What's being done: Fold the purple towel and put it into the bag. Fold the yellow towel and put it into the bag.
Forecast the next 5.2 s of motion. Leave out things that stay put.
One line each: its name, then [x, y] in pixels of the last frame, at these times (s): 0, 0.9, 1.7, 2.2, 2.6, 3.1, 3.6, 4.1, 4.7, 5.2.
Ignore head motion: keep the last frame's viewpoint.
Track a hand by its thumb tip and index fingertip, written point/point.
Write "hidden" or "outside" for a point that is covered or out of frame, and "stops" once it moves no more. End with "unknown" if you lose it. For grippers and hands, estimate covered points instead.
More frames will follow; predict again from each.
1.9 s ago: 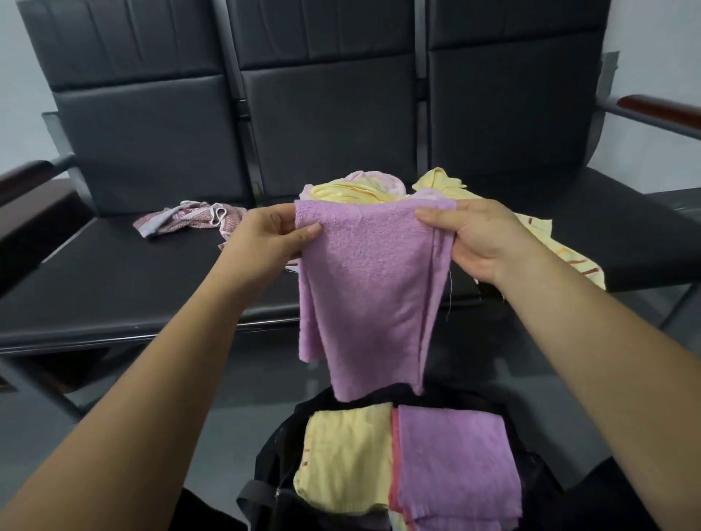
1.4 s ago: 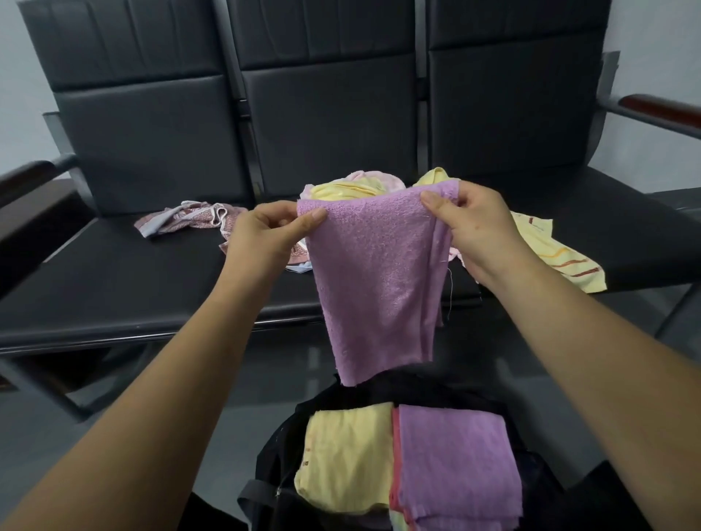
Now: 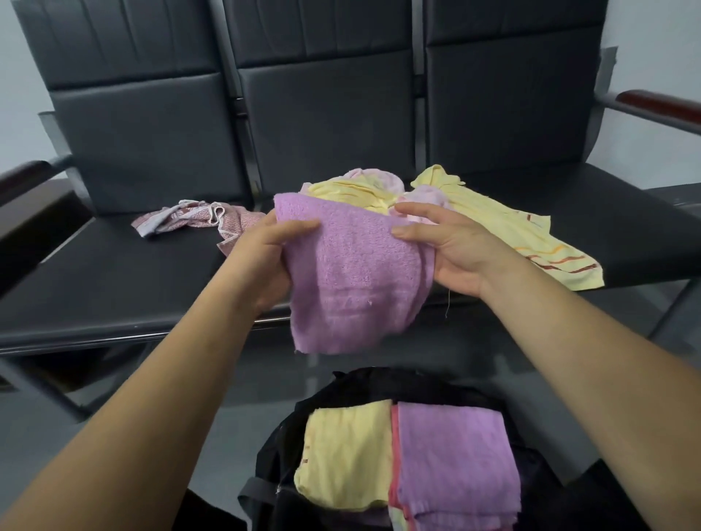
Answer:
purple towel: [357, 275] [363, 267] [357, 293] [368, 435] [360, 450] stops
plain yellow towel: [350, 194] [350, 194] [350, 194] [350, 194] [350, 194] [350, 194] [350, 194] [301, 137] outside outside
left hand: [320, 226]/[328, 212] [316, 232]/[316, 219] [305, 260]/[314, 248] [324, 395]/[323, 386] [313, 405]/[295, 395] [336, 294]/[340, 295] [292, 242]/[294, 238] [319, 227]/[314, 232] [289, 10]/[306, 14] outside
right hand: [390, 232]/[388, 212] [395, 239]/[397, 224] [384, 272]/[377, 269] [377, 415]/[382, 408] [392, 401]/[390, 409] [378, 299]/[379, 302] [371, 234]/[377, 233] [356, 212]/[358, 221] [390, 13]/[388, 9] outside

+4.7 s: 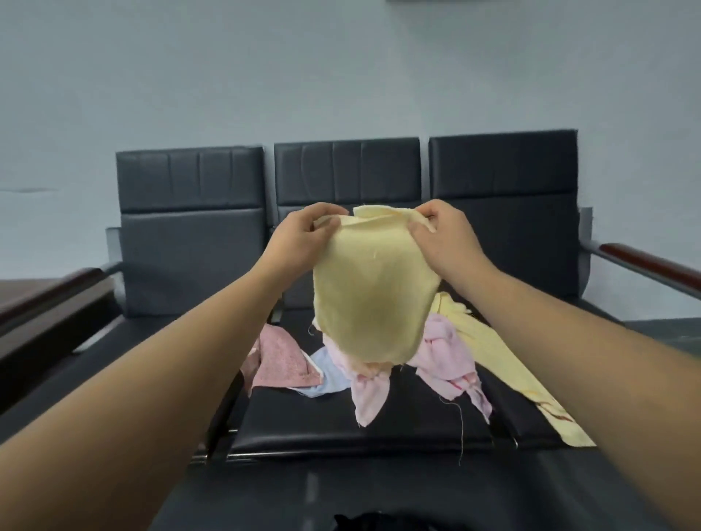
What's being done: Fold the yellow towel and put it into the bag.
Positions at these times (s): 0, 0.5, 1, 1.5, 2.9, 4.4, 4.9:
plain yellow towel: [373, 284] [373, 246] [366, 352] [386, 298] [349, 408] [384, 354] [369, 470]
left hand: [336, 215]/[347, 216] [314, 39]/[312, 93] [258, 104]/[263, 134] [206, 82]/[239, 95] [361, 141]/[356, 168] [301, 68]/[299, 86] [307, 109]/[309, 119]
right hand: [409, 221]/[408, 216] [432, 67]/[485, 69] [468, 239]/[479, 238] [572, 57]/[567, 71] [378, 134]/[369, 162] [469, 112]/[461, 109] [412, 145]/[409, 124]

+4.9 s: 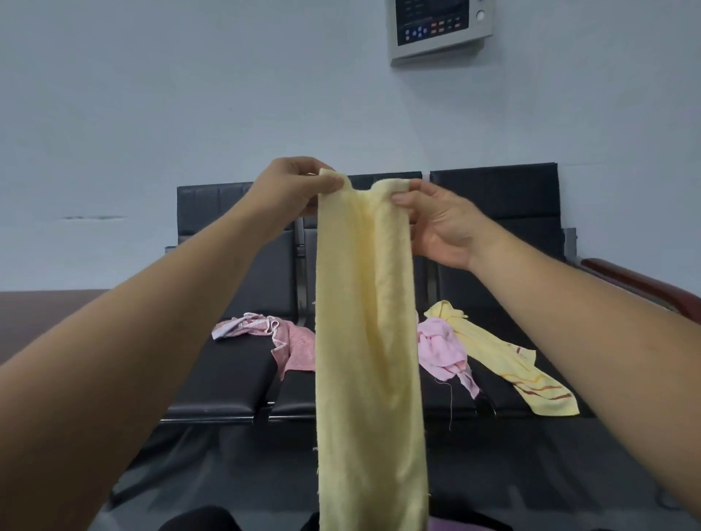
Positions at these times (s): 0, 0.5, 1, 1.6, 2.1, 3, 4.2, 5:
plain yellow towel: [369, 356] [369, 377] [377, 404] [376, 418] [391, 403] [383, 373] [390, 379] [392, 370]
left hand: [340, 183]/[340, 186] [355, 243]/[362, 245] [367, 313]/[388, 310] [362, 322]/[375, 315] [386, 366]/[392, 360] [358, 330]/[367, 331] [347, 333]/[356, 338] [355, 332]/[359, 331]
right hand: [391, 200]/[389, 190] [377, 232]/[374, 227] [400, 288]/[398, 296] [394, 337]/[386, 332] [405, 316]/[399, 316] [408, 320]/[403, 320] [417, 328]/[412, 328] [426, 321]/[425, 324]

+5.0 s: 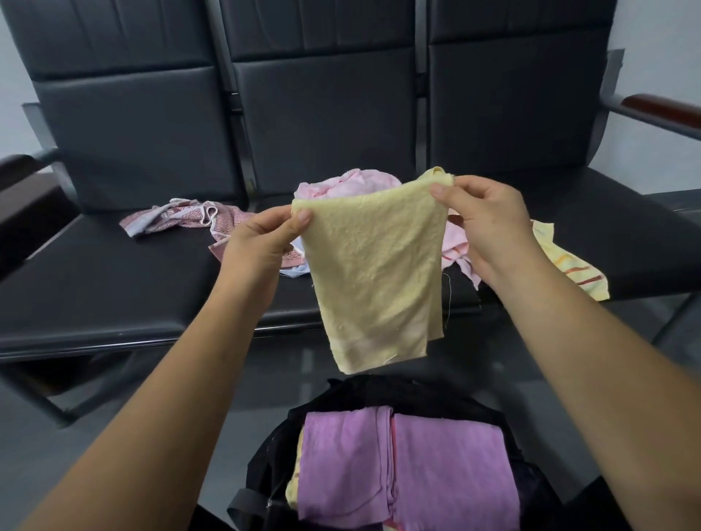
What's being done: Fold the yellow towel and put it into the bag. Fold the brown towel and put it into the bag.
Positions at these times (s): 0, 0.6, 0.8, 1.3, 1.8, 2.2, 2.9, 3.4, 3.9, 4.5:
plain yellow towel: [376, 272] [378, 284] [372, 290] [383, 302] [363, 286] [392, 301] [444, 335] [457, 359] [447, 453] [433, 429]
left hand: [310, 214]/[316, 211] [313, 211]/[318, 201] [326, 213]/[333, 210] [375, 311]/[377, 304] [316, 217]/[347, 226] [346, 274]/[349, 273] [398, 295]/[403, 293] [413, 320]/[424, 308] [401, 417]/[401, 406] [370, 302]/[374, 303]
right hand: [433, 188]/[430, 193] [445, 179]/[436, 197] [381, 212]/[387, 189] [393, 212]/[408, 185] [405, 240]/[389, 233] [420, 243]/[422, 226] [493, 300]/[491, 285] [503, 323]/[501, 321] [494, 418]/[488, 414] [445, 291]/[438, 291]

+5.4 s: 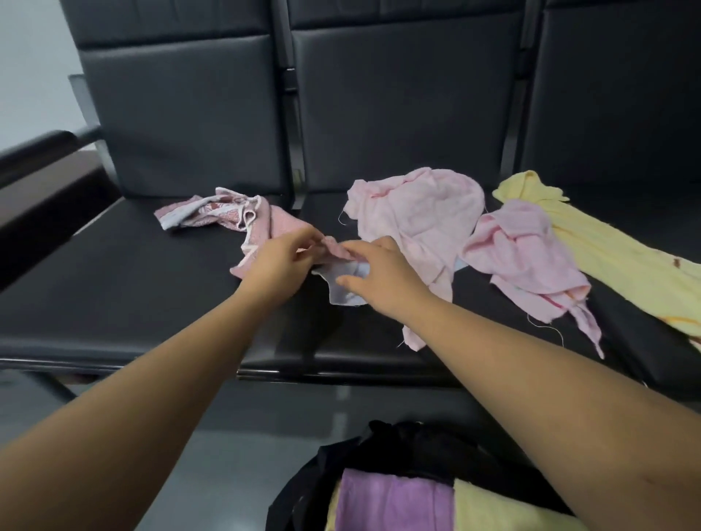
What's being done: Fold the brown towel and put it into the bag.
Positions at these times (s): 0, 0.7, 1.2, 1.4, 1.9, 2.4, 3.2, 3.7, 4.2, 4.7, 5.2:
reddish-brown leaf-patterned towel: [254, 228] [350, 221] [410, 238] [384, 289] [517, 363] [492, 363] [505, 318] [407, 403] [510, 320] [375, 361] [494, 361]
left hand: [320, 248]/[323, 247] [221, 169]/[239, 183] unknown
right hand: [339, 279]/[338, 251] [580, 101]/[542, 114] unknown

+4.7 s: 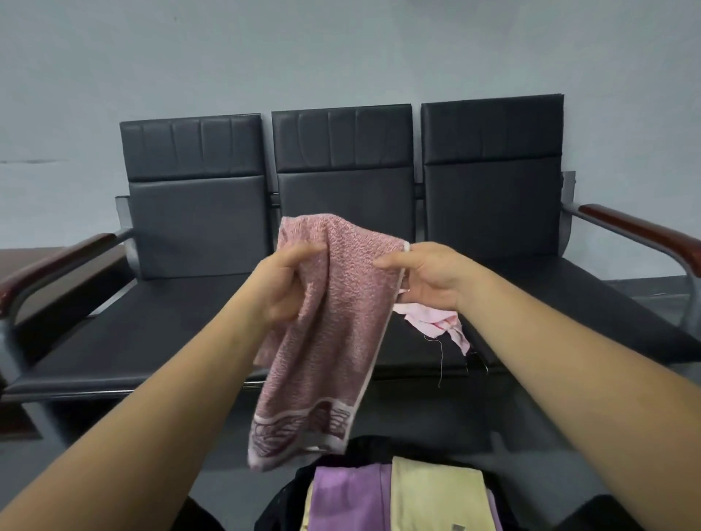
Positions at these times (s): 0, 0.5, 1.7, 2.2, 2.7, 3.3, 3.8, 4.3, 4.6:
reddish-brown leaf-patterned towel: [326, 334] [375, 330] [369, 312] [374, 309] [359, 353] [371, 353] [377, 352] [364, 429] [354, 488]
left hand: [330, 252]/[342, 250] [324, 261]/[339, 246] [311, 250]/[318, 245] [316, 245]/[304, 236] [348, 316]/[356, 319] [332, 328]/[331, 324] [327, 316]/[337, 307] [318, 413]/[324, 399] [317, 462]/[315, 449]
right hand: [373, 268]/[369, 265] [386, 243]/[378, 247] [412, 237]/[409, 234] [389, 257]/[406, 217] [392, 317]/[398, 303] [396, 334]/[400, 310] [410, 318]/[411, 310] [387, 421]/[382, 419] [378, 486]/[377, 485]

